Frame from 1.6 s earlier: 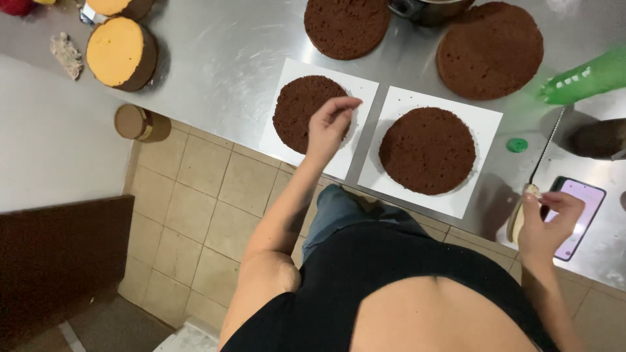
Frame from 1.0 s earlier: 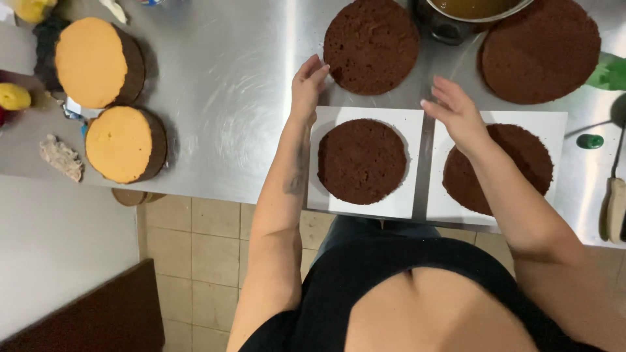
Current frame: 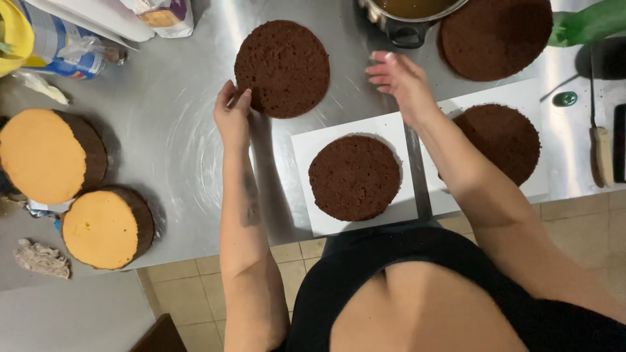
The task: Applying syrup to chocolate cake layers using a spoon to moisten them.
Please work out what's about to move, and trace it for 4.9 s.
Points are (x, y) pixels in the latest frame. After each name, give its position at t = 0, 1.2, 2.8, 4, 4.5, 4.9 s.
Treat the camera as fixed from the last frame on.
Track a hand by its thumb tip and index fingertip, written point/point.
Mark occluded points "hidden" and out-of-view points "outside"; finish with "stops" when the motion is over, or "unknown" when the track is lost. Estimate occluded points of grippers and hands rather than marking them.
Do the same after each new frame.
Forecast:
round chocolate cake layer: (282, 68) (260, 69) stops
steel pot with black handles: (413, 8) (388, 51) (358, 61) stops
white plastic spoon: hidden hidden (567, 27) (372, 25) (371, 51) (370, 74)
left hand: (246, 94)/(232, 84) (259, 136)/(252, 127) (277, 159)/(274, 150) (264, 165)/(264, 157) (273, 158)/(270, 151) (274, 162)/(273, 154)
right hand: (389, 58)/(374, 55) (398, 109)/(393, 116) (569, 55)/(564, 41) (401, 10)/(402, 8) unknown

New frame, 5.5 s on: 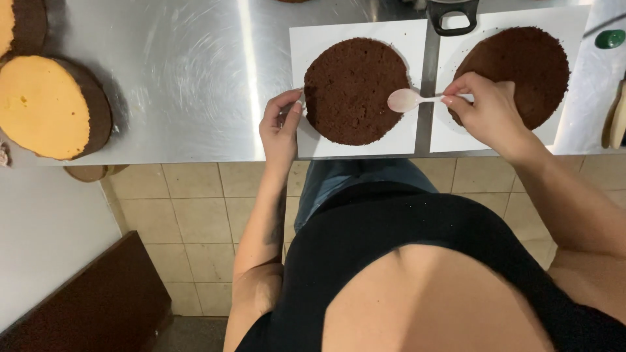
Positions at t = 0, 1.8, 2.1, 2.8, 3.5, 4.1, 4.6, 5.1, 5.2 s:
white plastic spoon: (415, 100) outside outside (425, 27) (378, 46) (351, 110) (442, 36) outside outside
right hand: (446, 100)/(449, 99) outside outside (473, 29)/(473, 23) (416, 62)/(405, 49) (381, 111)/(374, 105) (488, 44)/(490, 31) outside outside

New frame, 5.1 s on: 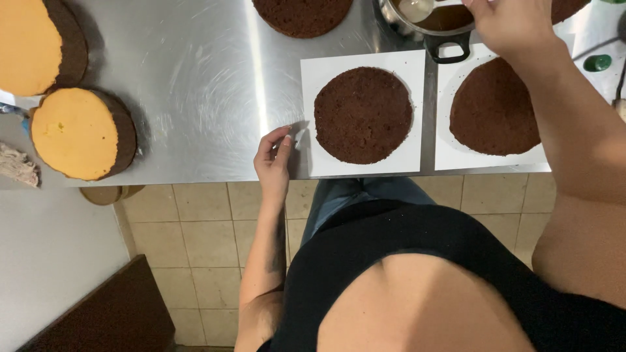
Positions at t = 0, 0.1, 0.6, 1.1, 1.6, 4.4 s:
white plastic spoon: (423, 7) (425, 5) (414, 66) (405, 124) (408, 132) (425, 49)
right hand: outside outside (496, 12)/(501, 7) (440, 124)/(436, 118) (438, 133)/(437, 132) (491, 31)/(485, 25)

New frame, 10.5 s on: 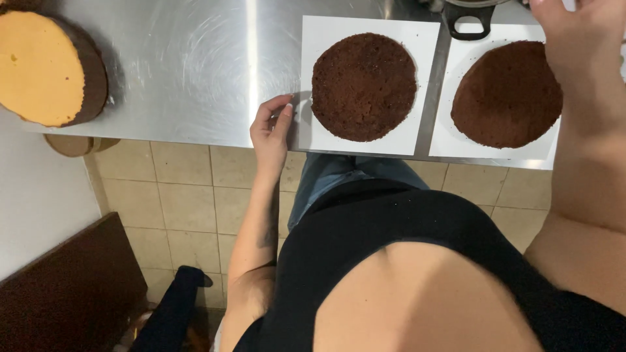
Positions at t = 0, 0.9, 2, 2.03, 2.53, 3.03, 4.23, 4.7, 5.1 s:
white plastic spoon: hidden (384, 56) (478, 10) (476, 5) hidden hidden (368, 105) (390, 91) (480, 2)

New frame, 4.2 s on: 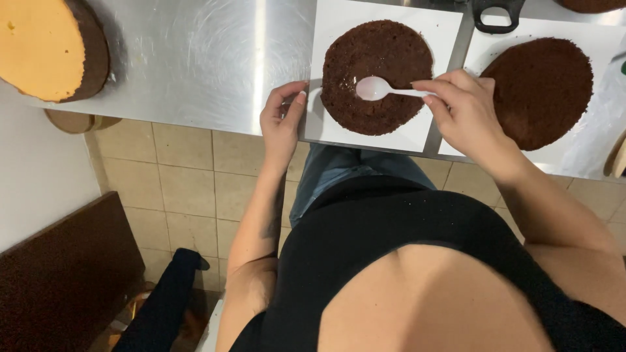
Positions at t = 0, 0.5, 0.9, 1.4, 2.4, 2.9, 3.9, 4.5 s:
white plastic spoon: (385, 90) (411, 76) outside outside (452, 55) (431, 86) (424, 93) (458, 61)
right hand: (427, 99)/(416, 88) (455, 90)/(443, 80) (571, 8)/outside outside outside (477, 94)/(488, 84) (465, 96)/(472, 92) (511, 71)/(510, 62)

